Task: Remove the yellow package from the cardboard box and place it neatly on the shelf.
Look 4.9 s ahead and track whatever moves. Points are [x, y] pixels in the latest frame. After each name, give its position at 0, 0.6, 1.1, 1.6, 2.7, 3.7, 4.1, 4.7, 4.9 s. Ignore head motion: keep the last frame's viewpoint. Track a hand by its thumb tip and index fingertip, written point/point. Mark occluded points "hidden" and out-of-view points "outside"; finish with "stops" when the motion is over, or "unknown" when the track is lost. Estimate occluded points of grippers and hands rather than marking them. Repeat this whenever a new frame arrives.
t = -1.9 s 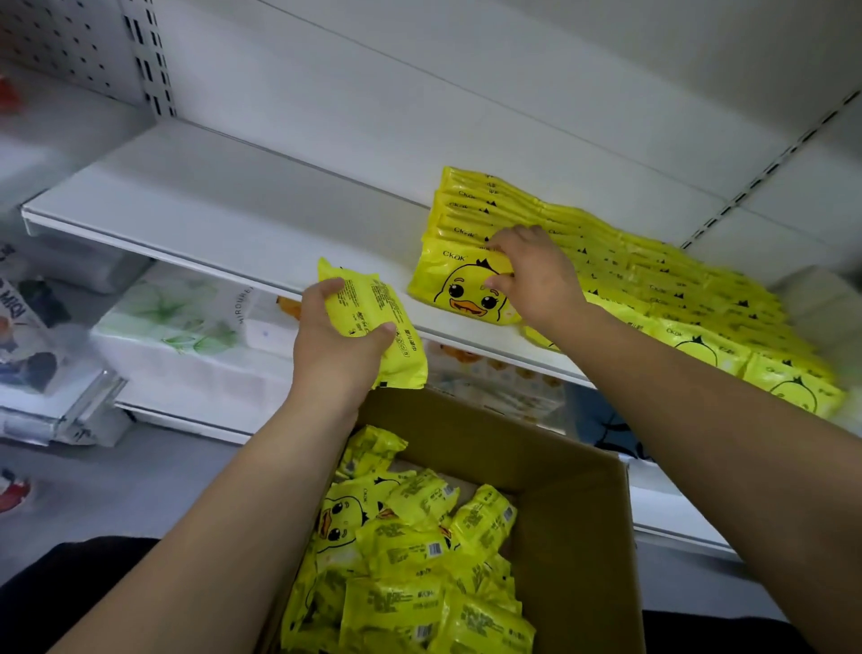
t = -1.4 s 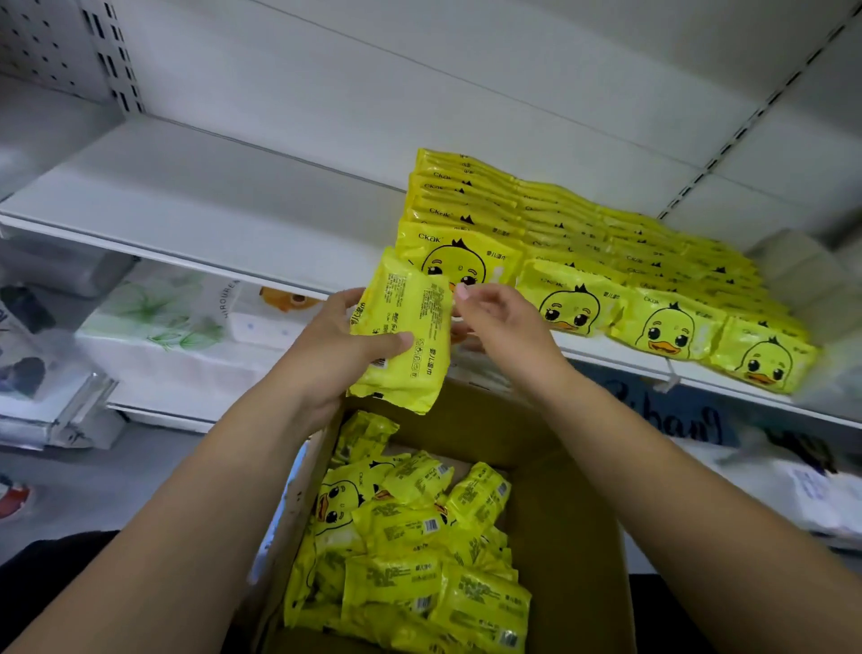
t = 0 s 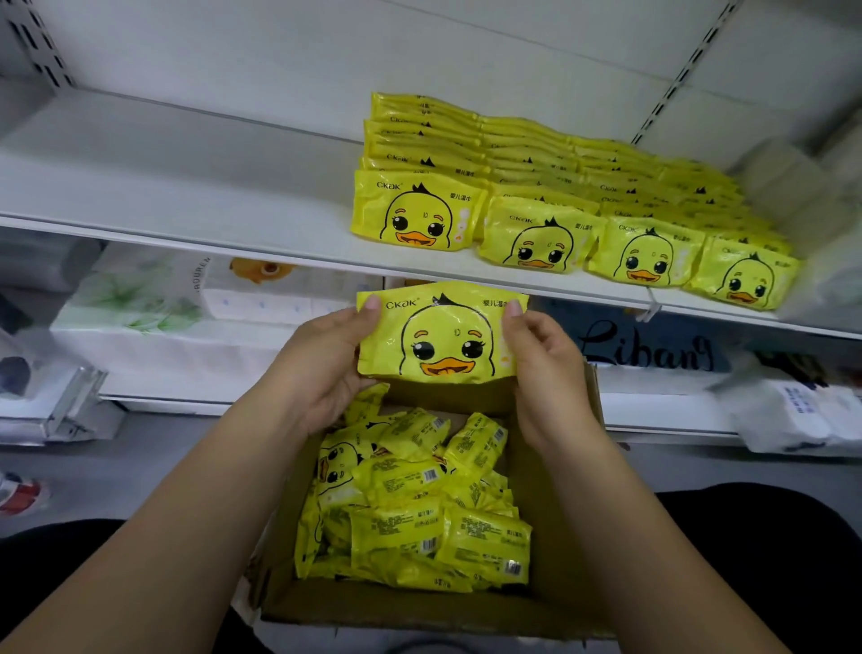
yellow duck wipes pack: [442, 333] [445, 328] [435, 304] [431, 286] [408, 223] [422, 228] stops
left hand: [381, 303]/[396, 311] [369, 284]/[393, 283] [394, 309]/[410, 318] [371, 280]/[405, 298] [341, 286]/[319, 261] [367, 387]/[321, 331] [348, 400]/[315, 342] [342, 394]/[313, 341] [343, 394]/[313, 342]
right hand: [510, 305]/[497, 317] [547, 291]/[528, 334] [515, 303]/[491, 315] [521, 297]/[496, 311] [424, 237]/[438, 196] [426, 387]/[435, 362] [407, 524]/[406, 477] [402, 447]/[408, 459] [403, 445]/[409, 454]

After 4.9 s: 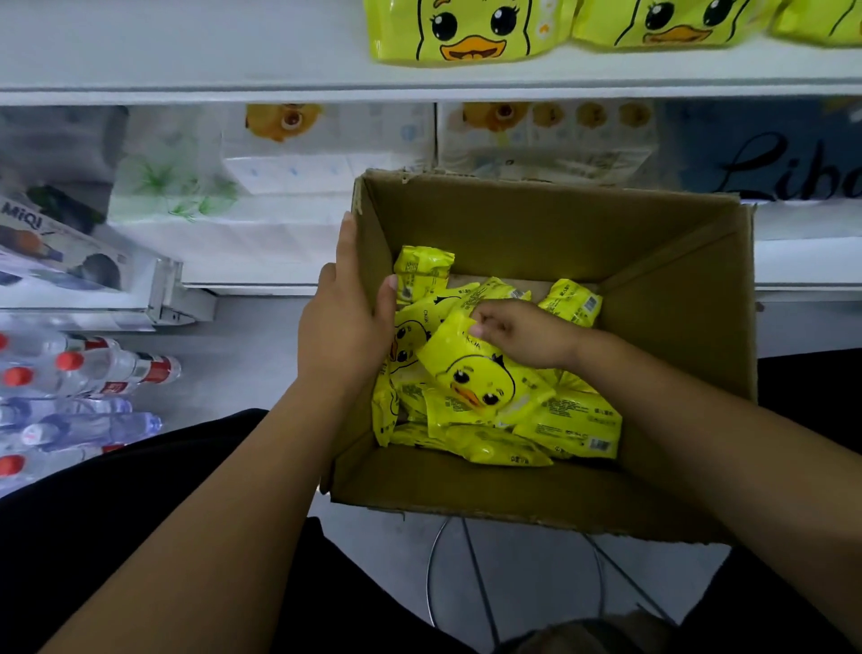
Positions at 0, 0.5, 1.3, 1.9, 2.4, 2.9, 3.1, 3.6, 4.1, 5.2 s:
yellow duck wipes pack: [477, 369] [484, 404] [585, 429] [683, 530] [753, 597] [692, 489] [718, 495] [729, 424] [553, 235] outside
yellow duck wipes pack: [458, 411] [440, 404] [504, 427] [573, 626] outside outside outside outside [571, 494] outside
left hand: [389, 277]/[344, 214] [387, 273]/[342, 213] [511, 338]/[496, 332] [531, 467]/[456, 392] [697, 500]/[677, 566] [584, 457]/[631, 509] [602, 471]/[676, 549] [671, 450]/[623, 467] [381, 251]/[457, 344] outside
right hand: [471, 328]/[479, 337] [467, 421]/[475, 365] [565, 356]/[533, 338] [668, 462]/[630, 409] [750, 524]/[702, 451] [827, 337]/[726, 372] [855, 321]/[787, 377] outside/[803, 331] [714, 205]/[706, 201] outside

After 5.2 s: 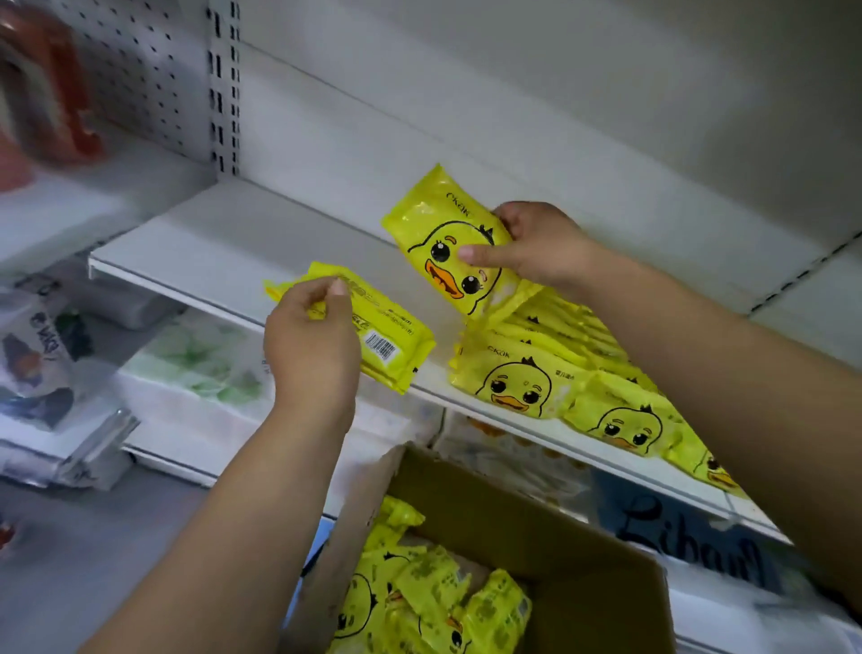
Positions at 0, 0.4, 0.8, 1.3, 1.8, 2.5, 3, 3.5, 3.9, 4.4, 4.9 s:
yellow duck wipes pack: [455, 245] [423, 222] [427, 243] [442, 247] stops
yellow duck wipes pack: [361, 324] [350, 319] [363, 321] [377, 304] [447, 366] [480, 374] [461, 376] [478, 358] [485, 342] [466, 324] [414, 279]
left hand: [349, 276]/[360, 279] [337, 309]/[254, 301] [357, 311]/[342, 300] [368, 298]/[358, 286] [415, 328]/[441, 342] [407, 322]/[454, 344] [373, 321]/[412, 347] [422, 358]/[441, 358] [425, 345]/[447, 341] [434, 318]/[434, 328] [378, 322]/[363, 323]
right hand: [452, 259]/[473, 246] [435, 229]/[443, 213] [438, 247]/[446, 226] [443, 247]/[444, 272] [445, 374]/[463, 347] [537, 309]/[528, 342] [531, 328]/[520, 335] [566, 329]/[553, 343] [577, 311]/[560, 334] [487, 330]/[486, 317] [421, 294]/[441, 288]

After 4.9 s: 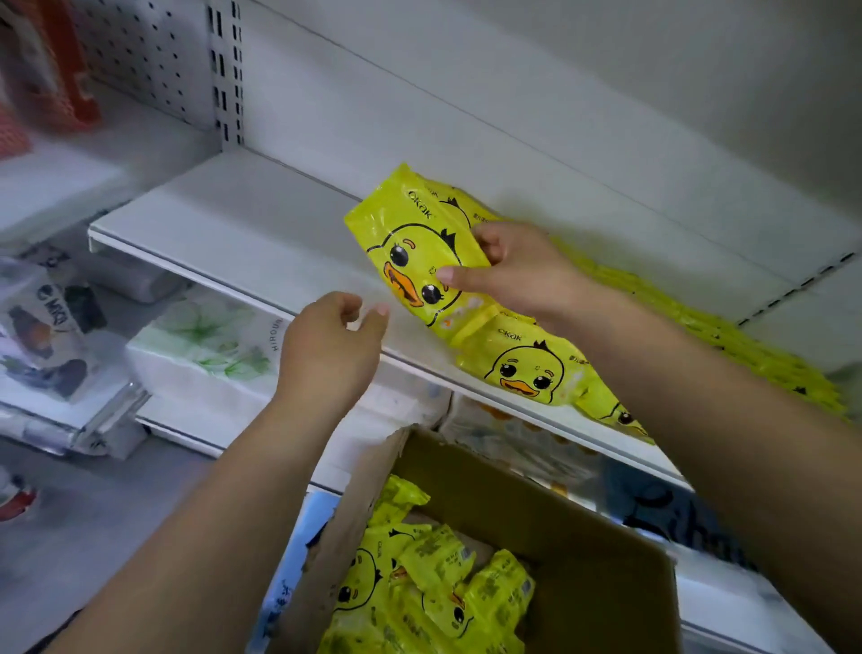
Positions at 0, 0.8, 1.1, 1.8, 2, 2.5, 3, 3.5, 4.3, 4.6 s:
yellow duck wipes pack: [422, 256] [431, 226] [433, 226] [446, 231] stops
yellow duck wipes pack: [436, 560] [436, 560] [436, 560] [436, 560] [436, 560] [435, 557] [390, 551] [358, 580] outside outside
yellow duck wipes pack: hidden hidden hidden [380, 601] [380, 601] [380, 601] [380, 601] [375, 649] outside outside
left hand: [382, 301]/[368, 302] [398, 327]/[372, 319] [397, 329]/[368, 330] [429, 458]/[396, 425] [408, 533]/[368, 513] [364, 527]/[344, 527] [359, 521]/[341, 522] [359, 518]/[339, 523] outside outside
right hand: [428, 272]/[451, 266] [447, 233]/[459, 199] [456, 234]/[470, 199] [537, 503]/[534, 466] [519, 608]/[518, 573] [434, 563]/[434, 582] [397, 576]/[392, 585] [359, 608]/[368, 618] outside outside

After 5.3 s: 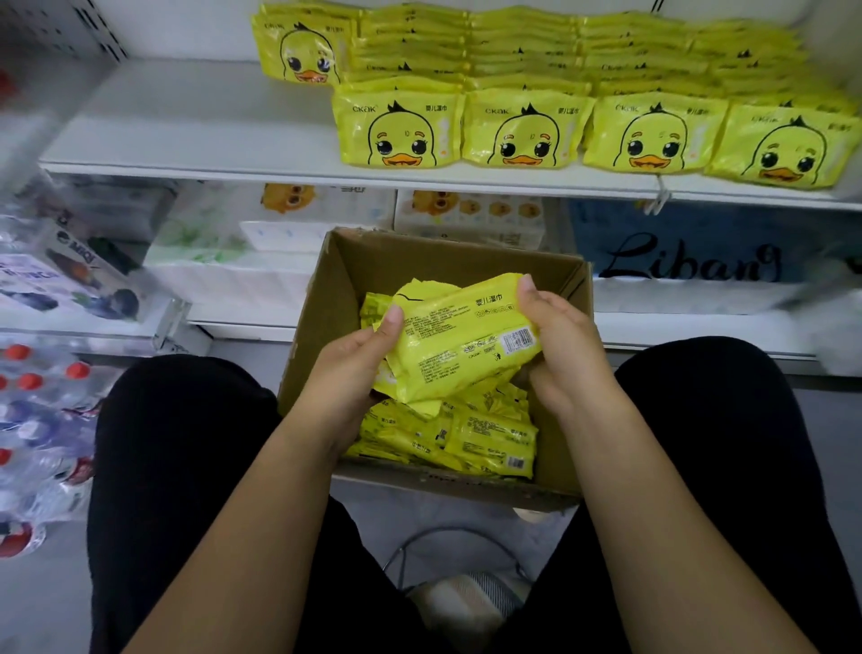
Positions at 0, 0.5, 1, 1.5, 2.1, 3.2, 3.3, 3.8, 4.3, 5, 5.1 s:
yellow duck wipes pack: [462, 337] [456, 335] [460, 327] [445, 324] [418, 320] [358, 198] [340, 182] [253, 61] [305, 68] [274, 53] [278, 46]
yellow duck wipes pack: [420, 299] [413, 288] [413, 396] [389, 394] [365, 390] [263, 214] [233, 189] [114, 116] [106, 102] [158, 101] [168, 89]
left hand: [403, 312]/[423, 330] [381, 303]/[408, 318] [405, 320]/[413, 337] [372, 308]/[373, 358] [322, 311]/[366, 348] [303, 164]/[319, 199] [264, 158]/[286, 190] [153, 130]/[120, 124] [177, 134]/[166, 137] [205, 133]/[193, 128] [214, 124]/[210, 124]
right hand: [515, 282]/[502, 301] [520, 282]/[510, 293] [537, 282]/[523, 293] [526, 289]/[515, 288] [445, 337]/[450, 314] [343, 183]/[363, 174] [321, 172]/[339, 165] [246, 67]/[267, 47] [298, 67]/[307, 29] [262, 19]/[281, 7] [252, 17]/[272, 27]

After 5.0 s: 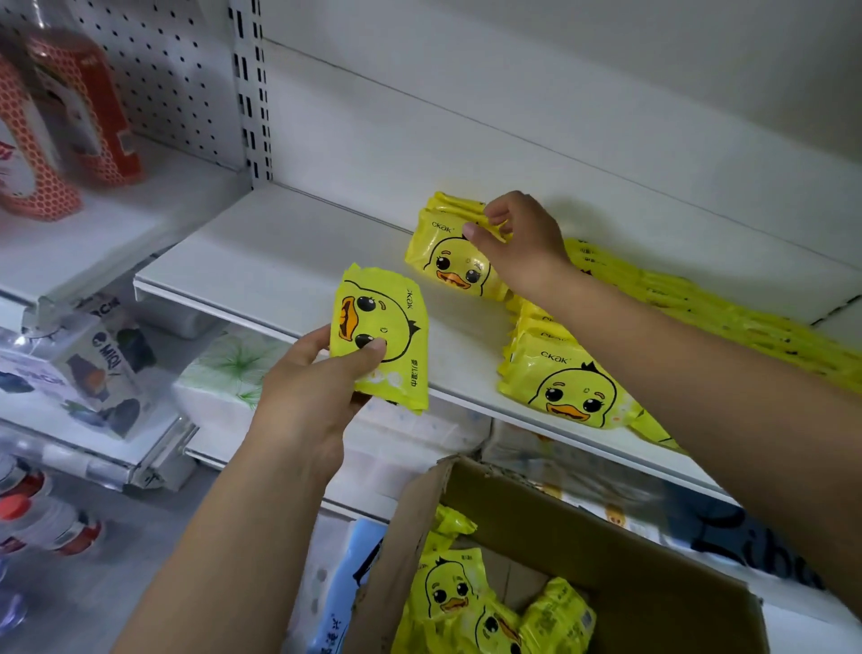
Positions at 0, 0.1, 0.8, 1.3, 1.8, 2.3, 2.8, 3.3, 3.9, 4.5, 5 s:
yellow duck wipes pack: [381, 336] [406, 333] [584, 512] [543, 490] [513, 402] [494, 353] [461, 345] [445, 271] [453, 270] [466, 269] [494, 293]
left hand: [381, 341]/[359, 319] [403, 342]/[383, 325] [497, 449]/[493, 442] [427, 374]/[459, 400] [390, 366]/[441, 380] [374, 367]/[398, 372] [370, 337]/[398, 348] [362, 317]/[368, 315] [433, 353]/[383, 361] [432, 350]/[386, 358] [473, 503]/[416, 483]
right hand: [468, 229]/[486, 220] [480, 240]/[487, 248] [629, 466]/[635, 450] [643, 416]/[615, 441] [604, 396]/[587, 393] [595, 356]/[571, 354] [519, 332]/[552, 277] [454, 285]/[483, 273] [451, 276]/[461, 237] [478, 277]/[493, 229] [602, 500]/[603, 443]

